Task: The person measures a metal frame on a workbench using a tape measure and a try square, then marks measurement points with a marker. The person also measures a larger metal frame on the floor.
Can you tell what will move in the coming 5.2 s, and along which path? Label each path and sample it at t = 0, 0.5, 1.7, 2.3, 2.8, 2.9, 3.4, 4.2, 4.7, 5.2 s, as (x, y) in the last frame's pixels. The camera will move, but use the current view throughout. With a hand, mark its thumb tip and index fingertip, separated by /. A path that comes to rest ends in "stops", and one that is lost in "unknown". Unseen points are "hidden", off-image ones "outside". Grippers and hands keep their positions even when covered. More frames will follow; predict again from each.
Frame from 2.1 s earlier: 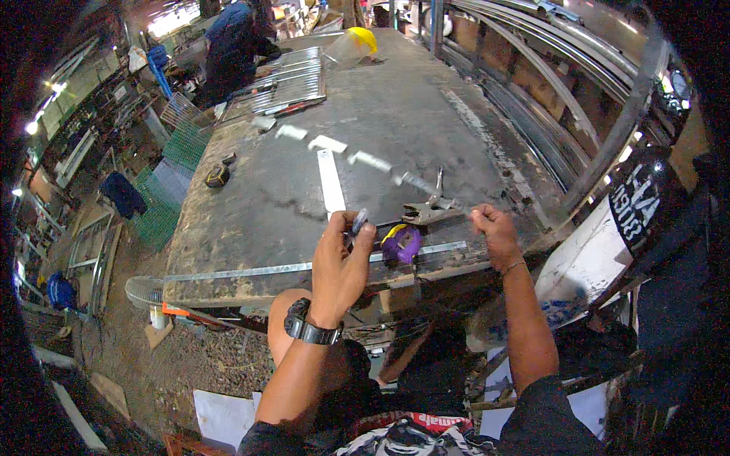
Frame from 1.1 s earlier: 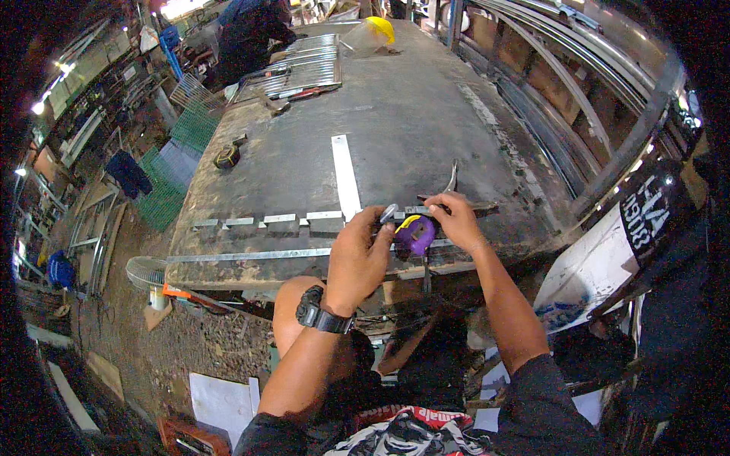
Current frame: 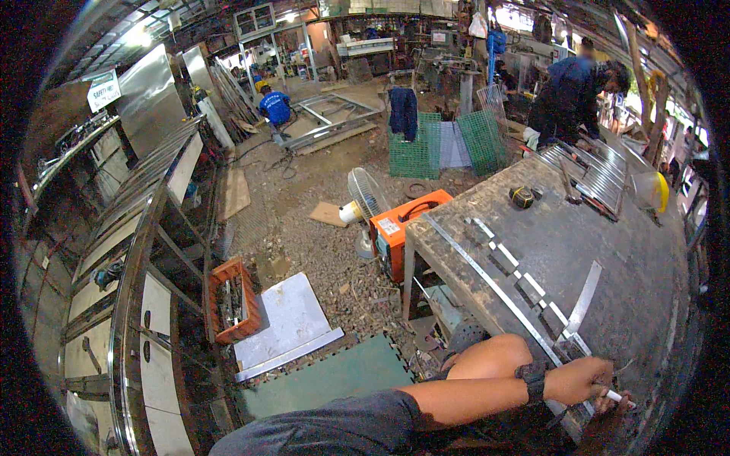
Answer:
notched metal strip: (532, 283) (532, 283) (532, 283) (526, 312) (525, 312) (525, 312) (527, 311) (531, 311) stops
white marker pen: (616, 398) (613, 415) (623, 428) (612, 386) stops
left hand: (598, 395)/(602, 387) (592, 411)/(597, 398) (589, 330)/(597, 325) (578, 362)/(581, 355) stops
right hand: (619, 401)/(620, 392) (615, 397)/(613, 394) (621, 409)/(621, 412) (605, 364)/(604, 380) stops

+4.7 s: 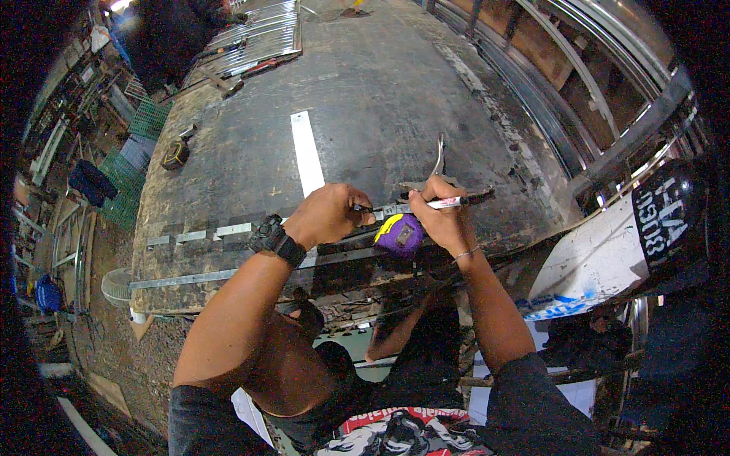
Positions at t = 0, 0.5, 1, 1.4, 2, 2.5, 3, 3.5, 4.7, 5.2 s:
notched metal strip: (286, 222) (286, 222) (287, 222) (284, 223) (285, 221) (275, 223) (284, 222) (282, 221) (286, 219) (272, 215)
white marker pen: (441, 203) (448, 201) (446, 203) (462, 199) (455, 203) (466, 203) (452, 211) (453, 203) (449, 204) (464, 201)
left hand: (371, 220)/(367, 212) (371, 220)/(365, 212) (370, 220)/(365, 212) (372, 220)/(366, 207) (368, 222)/(363, 212) (357, 220)/(354, 209) (326, 178)/(329, 164) (340, 218)/(341, 208) (335, 219)/(337, 212) (338, 212)/(338, 189)
right hand: (410, 194)/(427, 203) (416, 190)/(432, 200) (415, 194)/(433, 203) (432, 182)/(439, 195) (423, 189)/(436, 201) (439, 184)/(435, 176) (428, 196)/(433, 186) (423, 190)/(435, 201) (420, 192)/(435, 201) (432, 181)/(440, 194)

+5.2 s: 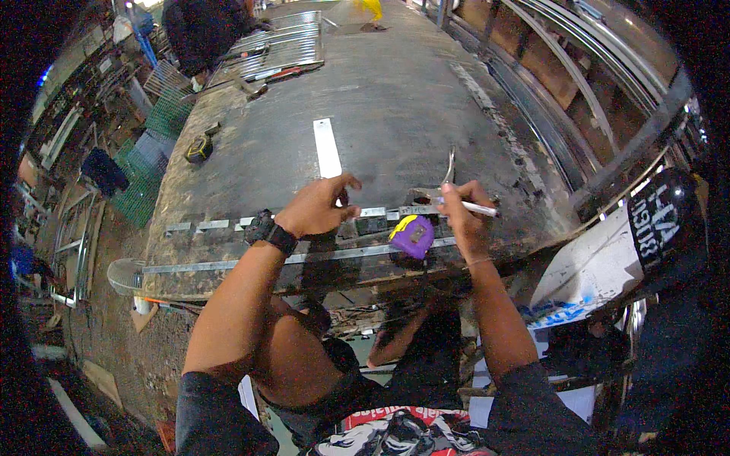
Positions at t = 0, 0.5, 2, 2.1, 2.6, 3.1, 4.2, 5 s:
white marker pen: (472, 206) (447, 237) (235, 390) (225, 382) (142, 376) (108, 406) (56, 363) (61, 236)
purple and yellow tape measure: (412, 235) (412, 235) (427, 223) (432, 218) (145, 342) (110, 399) (91, 291) (63, 234)
left hand: (357, 212)/(357, 190) (391, 236)/(404, 195) (238, 395)/(244, 398) (226, 387)/(236, 390) (137, 374)/(148, 367) (110, 409)/(113, 403) (55, 359)/(58, 360) (61, 234)/(63, 239)
right hand: (444, 187)/(450, 200) (444, 210)/(422, 220) (414, 230)/(420, 202) (390, 232)/(400, 202) (140, 359)/(126, 326) (92, 408)/(105, 392) (81, 299)/(92, 297) (57, 236)/(62, 237)

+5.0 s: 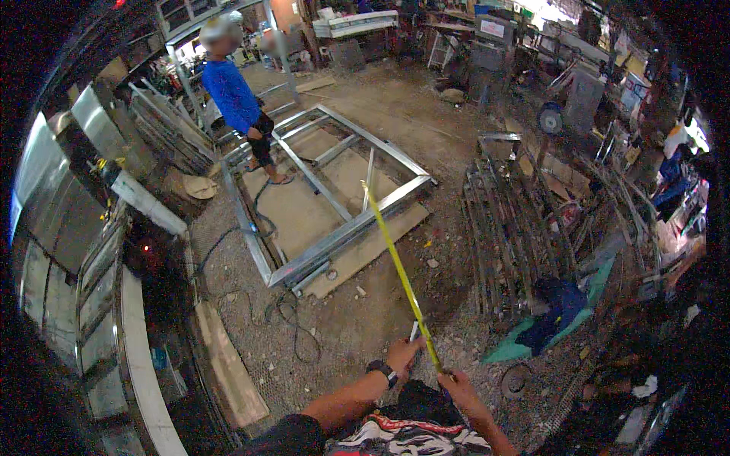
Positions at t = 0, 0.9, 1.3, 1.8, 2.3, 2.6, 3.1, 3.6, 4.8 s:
white marker pen: (413, 333) (373, 146) (368, 135) (369, 140) (365, 156) (360, 153) (353, 146) stops
purple and yellow tape measure: (446, 375) hidden hidden (459, 196) (440, 210) (444, 211) (447, 207) stops
left hand: (424, 341)/(417, 349) (380, 151)/(378, 154) (375, 138)/(374, 140) (375, 143)/(374, 145) (369, 159)/(368, 160) (365, 157)/(363, 156) (355, 156)/(356, 152) (355, 152)/(353, 147) (354, 143)/(353, 144)
right hand: (438, 379)/(439, 380) (451, 221)/(454, 224) (444, 183)/(446, 186) (445, 192)/(448, 196) (438, 207)/(441, 210) (442, 211)/(444, 212) (443, 208)/(445, 208) stops

